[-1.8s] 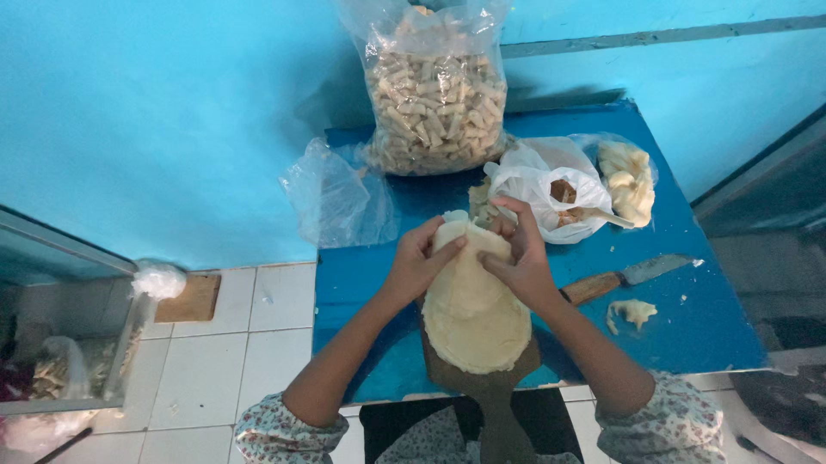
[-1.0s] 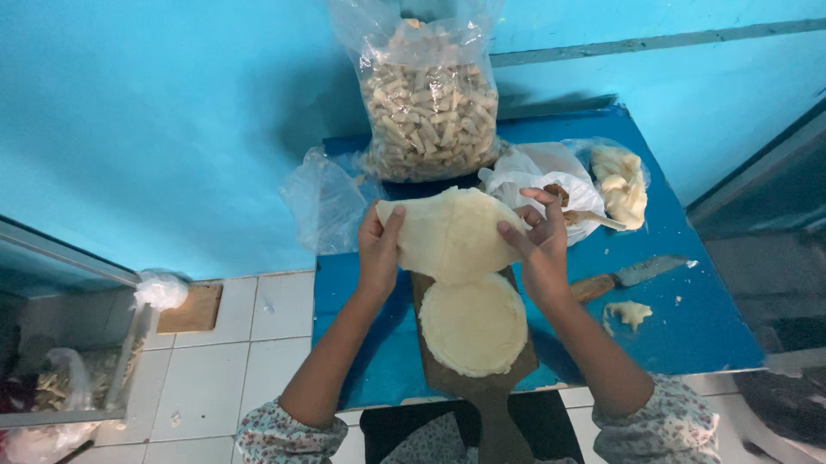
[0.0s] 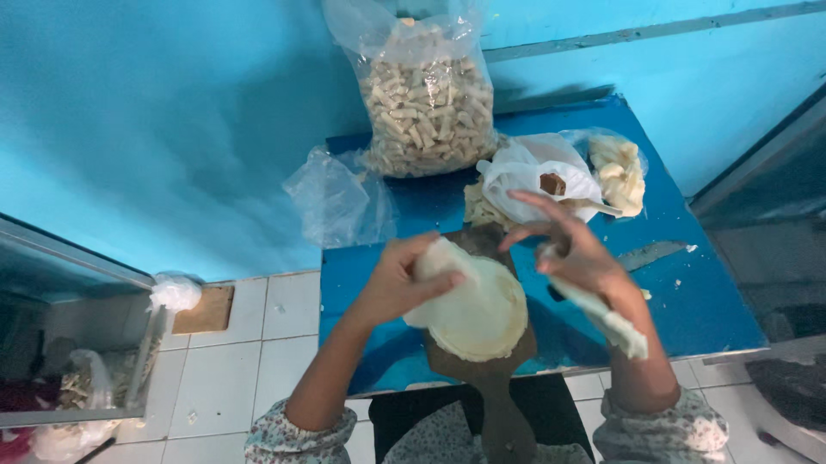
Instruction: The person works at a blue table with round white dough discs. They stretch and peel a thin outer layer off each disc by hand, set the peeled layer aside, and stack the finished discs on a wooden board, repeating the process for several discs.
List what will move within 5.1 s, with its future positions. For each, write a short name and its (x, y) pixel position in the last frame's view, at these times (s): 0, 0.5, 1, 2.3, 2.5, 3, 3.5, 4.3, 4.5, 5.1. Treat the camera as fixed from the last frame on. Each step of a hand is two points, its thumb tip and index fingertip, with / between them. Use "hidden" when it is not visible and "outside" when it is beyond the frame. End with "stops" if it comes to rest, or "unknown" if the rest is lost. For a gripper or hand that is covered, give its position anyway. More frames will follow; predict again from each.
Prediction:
round white dough disc (layered): (601, 316) (601, 397) (552, 341) (478, 225) (471, 197) (448, 219) (455, 222) (450, 224) (450, 223) (456, 226)
thin white dough sheet: (445, 284) (491, 351) (477, 306) (477, 316) stops
left hand: (455, 280)/(448, 266) (482, 342)/(467, 331) (452, 288)/(454, 270) (425, 204)/(414, 198) (438, 211)/(448, 211) (448, 224)/(448, 217) (457, 230)/(453, 227) (455, 234)/(449, 228) (454, 232)/(455, 221) (445, 228)/(444, 223)
right hand: (534, 265)/(516, 195) (537, 351)/(516, 288) (508, 291)/(503, 237) (488, 208)/(487, 198) (470, 228)/(471, 214) (455, 238)/(468, 206) (460, 233)/(476, 200) (464, 235)/(476, 205) (470, 229)/(481, 197) (473, 224)/(487, 192)

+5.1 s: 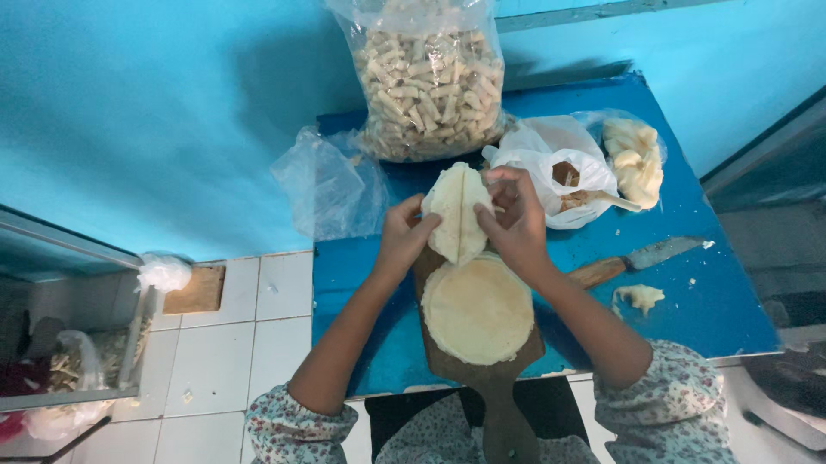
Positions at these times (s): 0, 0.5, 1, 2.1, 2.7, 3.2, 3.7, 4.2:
round white dough disc (layered): (457, 213) (449, 202) (390, 202) (474, 258) stops
left hand: (444, 213)/(444, 208) (421, 197)/(427, 187) (360, 176)/(361, 169) (450, 215)/(452, 213) (451, 216)/(449, 219) (444, 214)/(441, 211) (440, 214)/(436, 197) (437, 206)/(437, 209)
right hand: (474, 211)/(490, 177) (500, 194)/(518, 159) (575, 155)/(607, 126) (459, 228)/(480, 191) (480, 208)/(494, 176) (475, 214)/(489, 176) (478, 204)/(495, 172) (474, 216)/(488, 178)

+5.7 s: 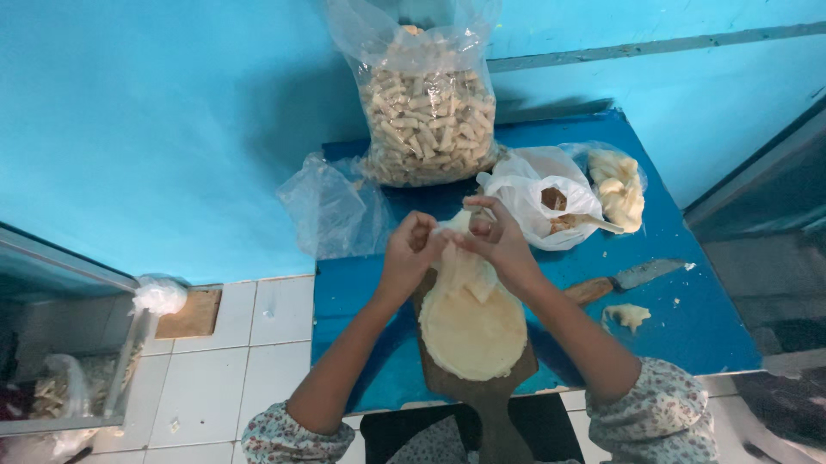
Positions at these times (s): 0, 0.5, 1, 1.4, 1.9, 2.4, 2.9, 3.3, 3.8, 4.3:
round white dough disc (layered): (479, 277) (479, 277) (479, 277) (479, 277) (479, 277) (479, 277) (479, 277) (479, 277) (455, 253) (443, 233)
thin white dough sheet: hidden (480, 231) (506, 201) (522, 280) (525, 297) (475, 326) hidden hidden hidden hidden
thin white dough sheet: hidden (424, 234) (381, 218) (369, 227) (446, 279) (398, 262) (488, 331) (480, 334) stops
left hand: (444, 234)/(437, 231) (403, 212)/(404, 226) (340, 197)/(345, 207) (349, 199)/(355, 204) (429, 241)/(428, 251) (400, 231)/(400, 238) (477, 314)/(478, 305) (458, 289)/(451, 258) (449, 250)/(441, 240) (443, 242)/(425, 211)
right hand: (459, 241)/(466, 203) (496, 216)/(502, 187) (546, 195)/(539, 174) (521, 253)/(517, 209) (524, 274)/(521, 225) (454, 337)/(450, 304) (518, 343)/(520, 289) (512, 324)/(515, 275) (480, 261)/(483, 219) (476, 234)/(487, 197)

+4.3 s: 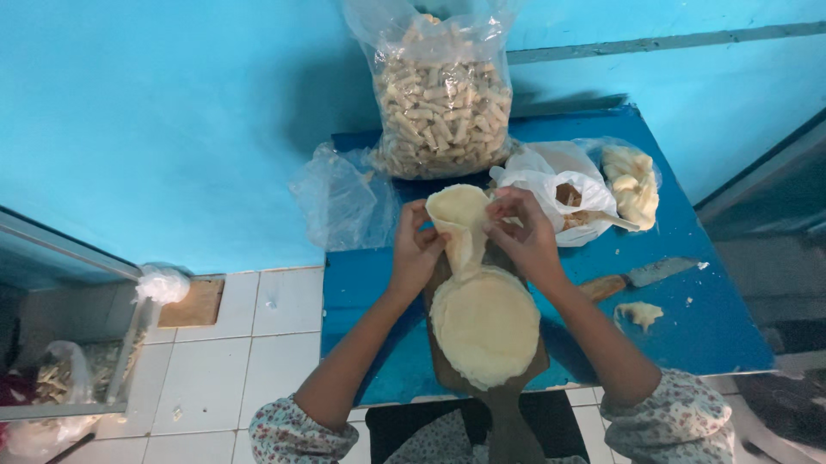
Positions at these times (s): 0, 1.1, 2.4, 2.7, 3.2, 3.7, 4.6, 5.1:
round white dough disc (layered): (461, 227) (465, 237) (461, 238) (469, 238) (463, 237) (463, 241) (468, 244) (464, 249)
left hand: (451, 236)/(432, 204) (464, 249)/(461, 241) (461, 249)/(455, 236) (469, 260)/(458, 233) (459, 256)/(453, 234) (469, 254)/(458, 241) (462, 247)/(454, 242) (452, 237)/(441, 242)
right hand: (485, 229)/(497, 192) (478, 245)/(492, 211) (472, 256)/(482, 219) (474, 254)/(484, 218) (464, 259)/(483, 216) (469, 253)/(479, 218) (475, 242)/(489, 210) (473, 238)/(484, 204)

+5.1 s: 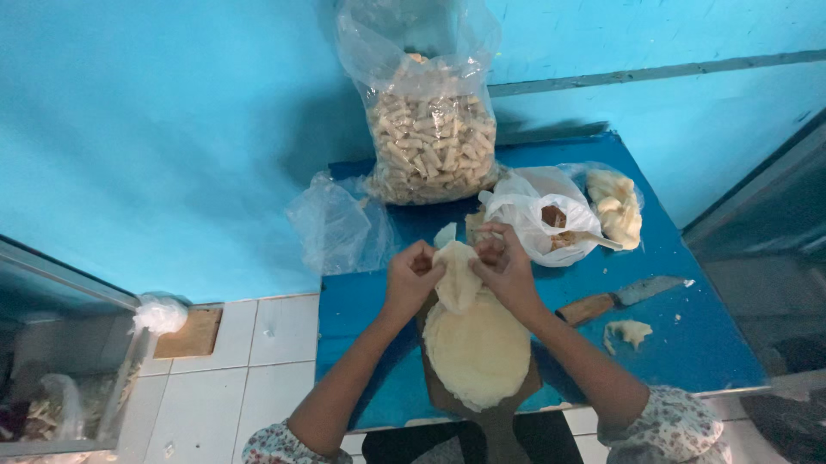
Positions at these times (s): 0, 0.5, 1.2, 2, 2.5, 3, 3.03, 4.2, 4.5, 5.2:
round white dough disc (layered): (456, 271) (453, 272) (455, 269) (450, 271) (426, 254) (430, 261) (432, 265) (421, 267) (424, 268) (454, 245)
thin white dough sheet: hidden hidden hidden hidden (494, 244) (544, 277) (536, 284) (480, 347) stops
left hand: (447, 261)/(437, 266) (441, 264)/(437, 249) (451, 264)/(437, 262) (427, 244)/(428, 248) (389, 228)/(402, 231) (438, 249)/(413, 224) (450, 258)/(426, 228) (406, 282)/(378, 275) (409, 271)/(398, 262) (478, 272)/(466, 239)
right hand: (468, 261)/(477, 227) (472, 257)/(486, 226) (455, 279)/(472, 232) (485, 266)/(490, 223) (529, 236)/(535, 205) (535, 245)/(546, 207) (529, 253)/(538, 213) (513, 313)/(503, 279) (467, 277)/(462, 258) (486, 246)/(499, 200)

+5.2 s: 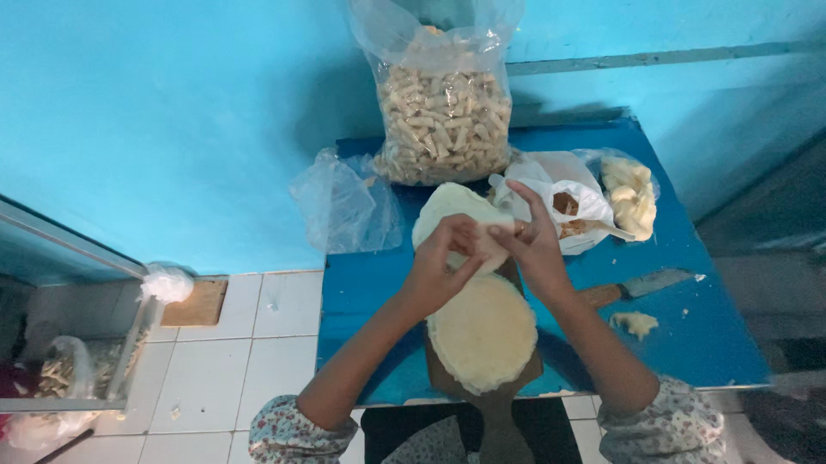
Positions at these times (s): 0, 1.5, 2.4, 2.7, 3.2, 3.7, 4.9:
round white dough disc (layered): (461, 228) (485, 267) (482, 266) (481, 265) (487, 264) (480, 252) (471, 266)
left hand: (483, 256)/(473, 223) (467, 257)/(464, 240) (469, 278)/(473, 261) (471, 262)/(462, 249) (472, 258)/(471, 251) (478, 270)/(466, 223) (470, 254)/(468, 245)
right hand: (493, 231)/(509, 184) (508, 236)/(525, 206) (483, 276)/(480, 240) (489, 256)/(492, 223) (488, 252)/(494, 220) (508, 244)/(518, 201) (486, 259)/(502, 226)

